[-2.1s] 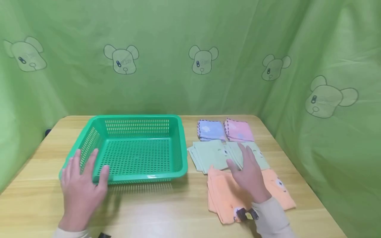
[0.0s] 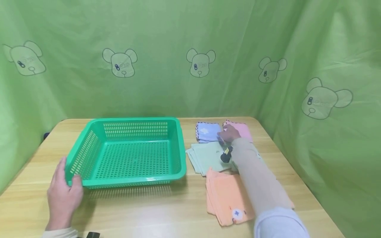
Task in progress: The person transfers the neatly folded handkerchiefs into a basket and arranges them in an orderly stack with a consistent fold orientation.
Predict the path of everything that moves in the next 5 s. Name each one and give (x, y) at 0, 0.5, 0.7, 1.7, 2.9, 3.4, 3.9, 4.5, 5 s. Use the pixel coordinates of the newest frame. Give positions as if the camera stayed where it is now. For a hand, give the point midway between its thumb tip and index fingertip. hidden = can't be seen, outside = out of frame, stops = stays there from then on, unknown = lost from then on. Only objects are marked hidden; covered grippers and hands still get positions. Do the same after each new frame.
blue folded handkerchief: (209, 132) (209, 132) (209, 132) (211, 130) (211, 124) (209, 123) (207, 121) (203, 119) (199, 118)
right hand: (230, 130) (229, 133) (228, 134) (228, 130) (228, 121) (226, 119) (225, 116) (222, 114) (218, 113)

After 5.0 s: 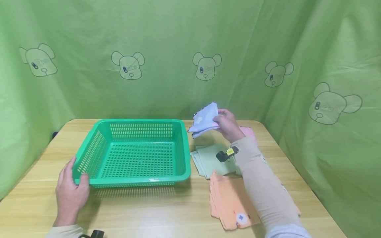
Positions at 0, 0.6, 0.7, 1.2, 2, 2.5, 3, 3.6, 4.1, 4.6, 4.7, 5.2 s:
blue folded handkerchief: (204, 120) (201, 118) (201, 118) (195, 117) (186, 119) (180, 122) (174, 124) (167, 128) (163, 129) (157, 129) (156, 129) (152, 134)
right hand: (223, 115) (221, 113) (220, 112) (215, 112) (205, 114) (198, 116) (192, 118) (185, 120) (181, 121) (175, 120) (174, 121) (171, 125)

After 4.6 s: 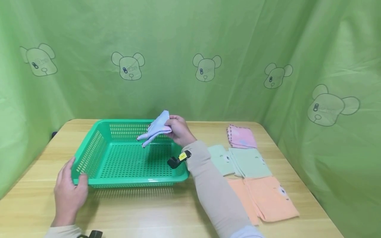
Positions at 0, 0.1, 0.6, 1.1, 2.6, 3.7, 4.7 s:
blue folded handkerchief: (157, 129) (155, 129) (152, 134) (150, 141) (148, 153) stops
right hand: (175, 120) (174, 121) (170, 125) (163, 133) (165, 146) (166, 143) (179, 132)

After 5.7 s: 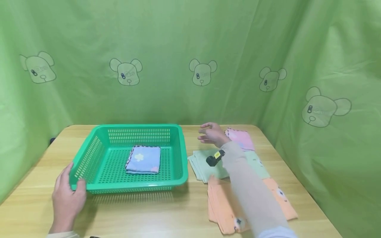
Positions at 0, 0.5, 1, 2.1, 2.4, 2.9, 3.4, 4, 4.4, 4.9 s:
right hand: (209, 129) (221, 133) (232, 136) (255, 141) (256, 144) (256, 146) (253, 145) (256, 142) (254, 145) (252, 144)

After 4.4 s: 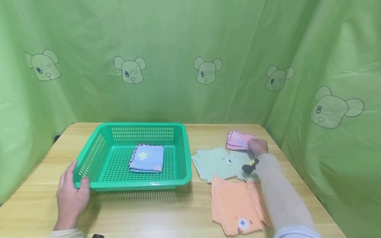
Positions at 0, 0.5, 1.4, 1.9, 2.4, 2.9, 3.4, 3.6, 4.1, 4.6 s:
right hand: (259, 145) (257, 144) (258, 141) (259, 142) (259, 142) (260, 142) (259, 141) (260, 140) (257, 136) (257, 133)

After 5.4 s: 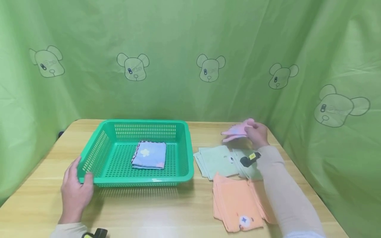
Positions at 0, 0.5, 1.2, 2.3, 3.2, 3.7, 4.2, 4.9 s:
pink folded handkerchief: (239, 131) (234, 125) (228, 121) (219, 119) (209, 116) (203, 116) (196, 116) (185, 118)
right hand: (255, 126) (250, 120) (244, 117) (236, 114) (227, 112) (222, 110) (214, 111) (203, 113)

